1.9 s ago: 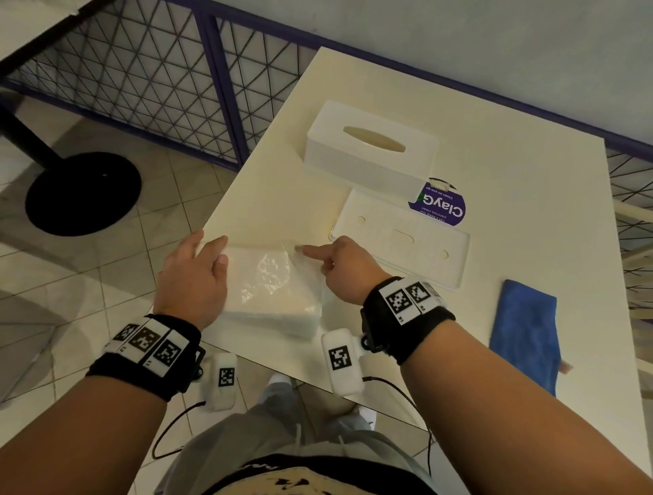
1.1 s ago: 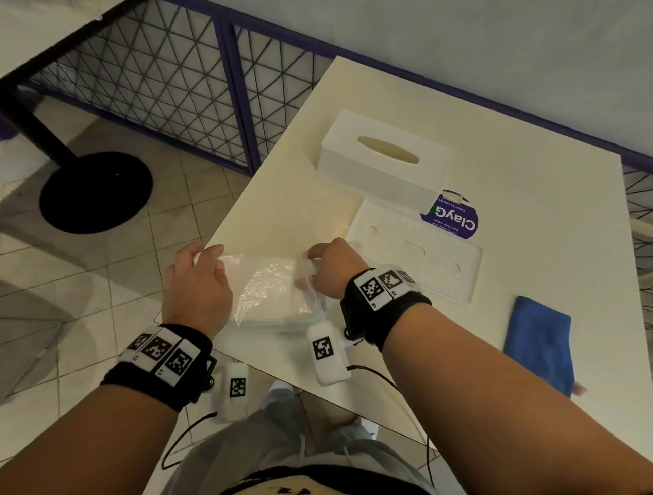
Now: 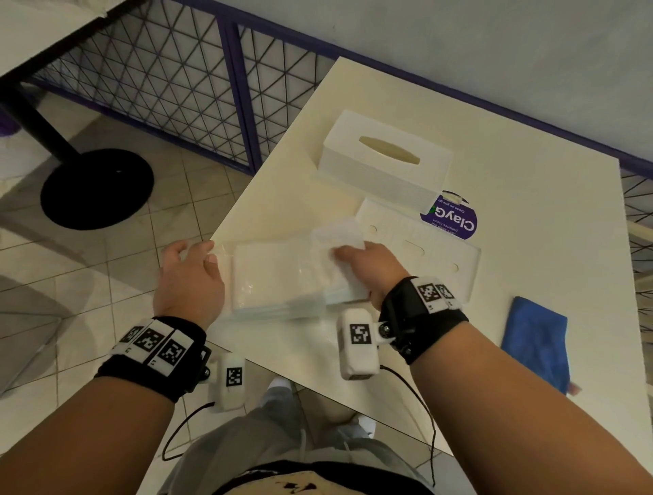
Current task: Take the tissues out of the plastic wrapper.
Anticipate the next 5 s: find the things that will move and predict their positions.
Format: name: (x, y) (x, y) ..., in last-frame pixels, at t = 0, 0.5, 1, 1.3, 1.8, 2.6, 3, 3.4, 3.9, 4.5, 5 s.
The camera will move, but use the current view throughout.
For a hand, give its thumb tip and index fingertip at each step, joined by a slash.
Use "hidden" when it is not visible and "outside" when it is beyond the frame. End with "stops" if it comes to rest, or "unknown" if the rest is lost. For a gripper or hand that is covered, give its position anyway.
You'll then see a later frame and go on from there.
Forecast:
clear plastic wrapper: (263, 278) (289, 276) (358, 272) (358, 272) (358, 272) (358, 272) (358, 272) (358, 272) (358, 272) (267, 271) (275, 279)
flat white tissue box base: (417, 249) (417, 249) (417, 249) (417, 249) (417, 249) (470, 320) (444, 321) (440, 312) stops
stack of white tissues: (311, 267) (419, 273) (440, 296) (430, 313) (429, 234) (446, 294) (438, 292) (431, 284) (441, 288) stops
left hand: (210, 255)/(210, 244) (229, 238)/(207, 220) (386, 297)/(391, 265) (381, 309)/(388, 283) (392, 215)/(379, 205) (404, 270)/(395, 253) (397, 271)/(382, 260) (359, 219)/(365, 197) (253, 269)/(243, 236) (251, 257)/(238, 231) (274, 270)/(266, 234)
right hand: (330, 250)/(334, 252) (455, 273)/(457, 260) (474, 323)/(487, 305) (454, 346)/(469, 325) (459, 249)/(464, 247) (479, 310)/(498, 299) (470, 309)/(490, 296) (474, 287)/(478, 271) (345, 268)/(337, 271) (319, 259)/(311, 261) (318, 266)/(312, 258)

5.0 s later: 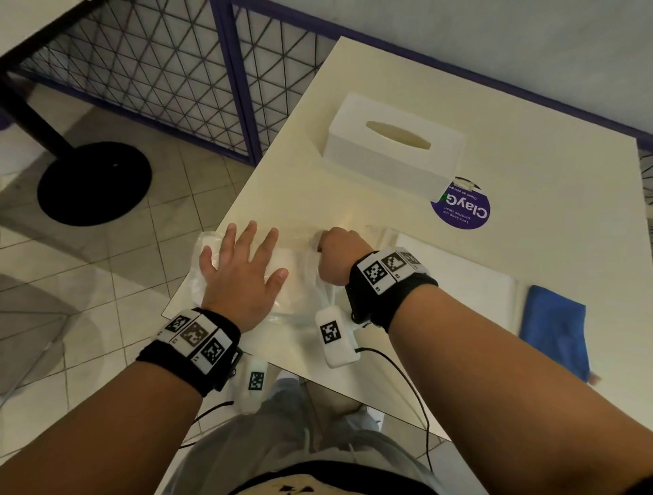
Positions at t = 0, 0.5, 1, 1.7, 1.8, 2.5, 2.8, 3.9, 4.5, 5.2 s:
clear plastic wrapper: (289, 278) (283, 265) (275, 260) (268, 254) stops
stack of white tissues: (292, 281) (301, 263) (352, 245) (451, 277) (448, 274) (426, 272) (453, 277) (475, 324) (462, 332) (470, 272)
left hand: (282, 265)/(272, 227) (308, 311)/(276, 228) (306, 297)/(260, 229) (371, 283)/(366, 217) (363, 271)/(362, 211) (387, 297)/(410, 272) (422, 290)/(413, 242) (400, 324)/(408, 285) (392, 326)/(404, 308) (413, 253)/(405, 235)
right hand: (328, 260)/(321, 251) (318, 233)/(322, 247) (391, 247)/(383, 237) (462, 282)/(465, 269) (456, 278)/(458, 266) (455, 246)/(439, 260) (445, 279)/(448, 263) (487, 356)/(511, 325) (489, 355)/(498, 344) (511, 285)/(521, 273)

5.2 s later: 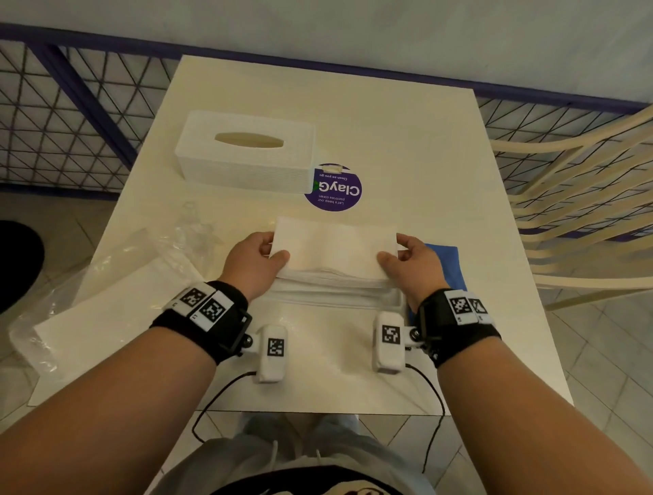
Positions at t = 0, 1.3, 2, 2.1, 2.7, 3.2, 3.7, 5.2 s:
clear plastic wrapper: (114, 296) (107, 304) (113, 302) (114, 300) (105, 305) stops
stack of white tissues: (110, 313) (110, 313) (123, 304) (132, 298) (283, 252) (274, 280) (276, 310) (334, 247)
left hand: (285, 250)/(277, 234) (131, 314)/(105, 285) (137, 317)/(103, 285) (136, 316)/(104, 285) (238, 269)/(202, 233) (244, 286)/(241, 257) (262, 324)/(251, 311) (292, 239)/(274, 219)
right hand: (376, 251)/(390, 237) (145, 298)/(169, 262) (164, 291)/(183, 283) (168, 284)/(185, 277) (330, 237)/(329, 221) (320, 267)/(319, 247) (321, 310)/(321, 286) (381, 236)/(404, 211)

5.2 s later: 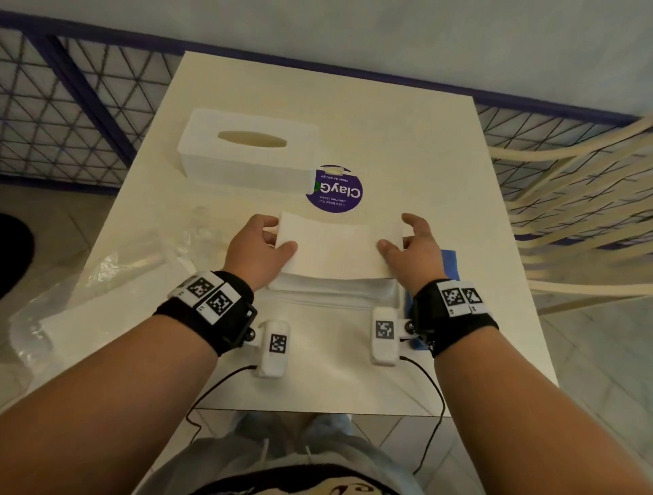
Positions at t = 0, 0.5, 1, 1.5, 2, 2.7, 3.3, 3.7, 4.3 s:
clear plastic wrapper: (112, 291) (112, 291) (120, 286) (115, 300) (124, 301) (141, 300) (118, 287) stops
stack of white tissues: (338, 248) (334, 254) (320, 256) stops
stack of white tissues: (114, 308) (114, 308) (114, 308) (114, 308) (107, 308) (127, 296) (284, 218) (343, 226) (340, 251)
left hand: (294, 239)/(277, 219) (291, 258)/(297, 247) (143, 311)/(130, 291) (158, 325)/(131, 293) (159, 324)/(132, 292) (155, 322)/(127, 291) (245, 215)/(212, 205) (293, 231)/(286, 212) (293, 256)/(275, 235)
right hand: (382, 238)/(406, 214) (378, 256)/(376, 248) (200, 266)/(188, 257) (169, 305)/(167, 276) (165, 310)/(173, 278) (178, 279)/(184, 280) (347, 197)/(340, 191) (395, 234)/(395, 223) (385, 251)/(394, 235)

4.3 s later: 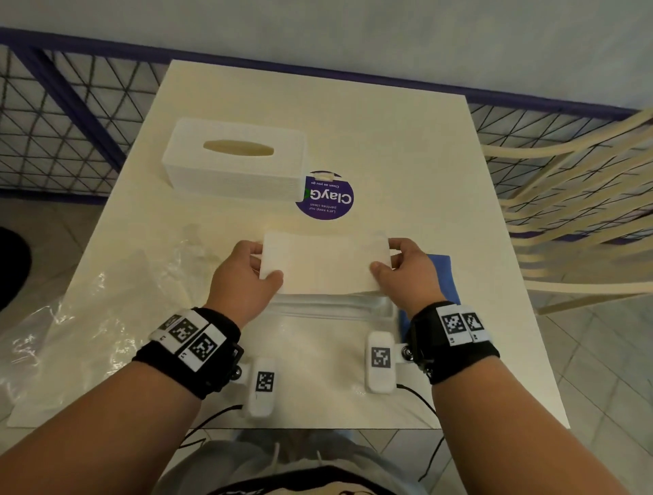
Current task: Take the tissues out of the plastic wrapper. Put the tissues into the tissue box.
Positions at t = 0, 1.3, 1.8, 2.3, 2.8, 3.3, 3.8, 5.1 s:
white slotted tissue box cover: (237, 159) (234, 153) (234, 133) (328, 255) (326, 268) (324, 270) (325, 270) (318, 224)
stack of white tissues: (326, 263) (312, 265) stops
left hand: (281, 268)/(263, 246) (205, 188)/(197, 148) (189, 165)/(171, 109) (249, 289)/(261, 236) (251, 259)/(239, 244) (250, 261)/(254, 276) (258, 267)/(248, 231) (302, 228)/(281, 192)
right hand: (375, 260)/(385, 242) (261, 174)/(255, 143) (252, 158)/(243, 136) (337, 297)/(332, 252) (397, 257)/(404, 247) (402, 267)/(393, 272) (396, 275)/(405, 245) (338, 213)/(347, 218)

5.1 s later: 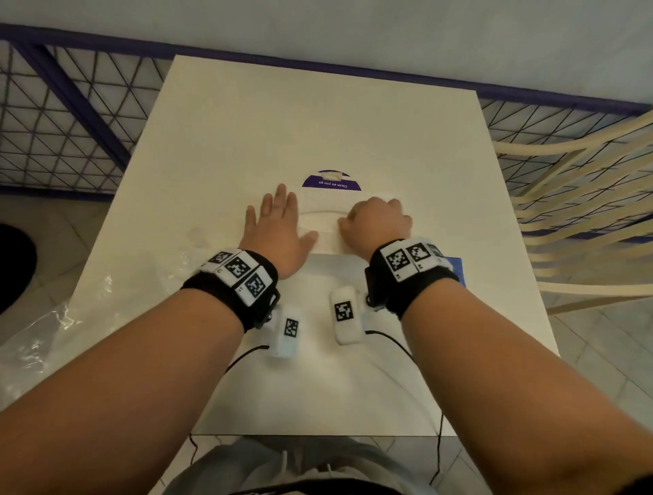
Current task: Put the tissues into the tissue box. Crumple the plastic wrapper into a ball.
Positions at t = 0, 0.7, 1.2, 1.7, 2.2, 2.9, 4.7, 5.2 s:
clear plastic wrapper: (87, 311) (87, 311) (87, 311) (87, 311) (87, 311) (87, 311) (134, 327) (286, 302)
white slotted tissue box cover: (326, 227) (328, 220) (326, 216) (326, 218) (323, 219) (326, 225) (332, 199) (332, 199)
stack of white tissues: (322, 220) (316, 221) (314, 220) (314, 221) (312, 222) (328, 210) (335, 181) (335, 181)
left hand: (311, 231)/(289, 194) (322, 236)/(294, 197) (321, 235)/(293, 197) (323, 235)/(293, 198) (321, 234)/(294, 198) (323, 236)/(292, 195) (131, 407)/(116, 326) (282, 330)/(296, 304)
right hand: (348, 216)/(357, 221) (339, 224)/(339, 229) (333, 244)/(339, 245) (333, 237)/(332, 240) (320, 220)/(327, 213) (349, 197)/(343, 192) (434, 407)/(440, 422) (308, 306)/(308, 328)

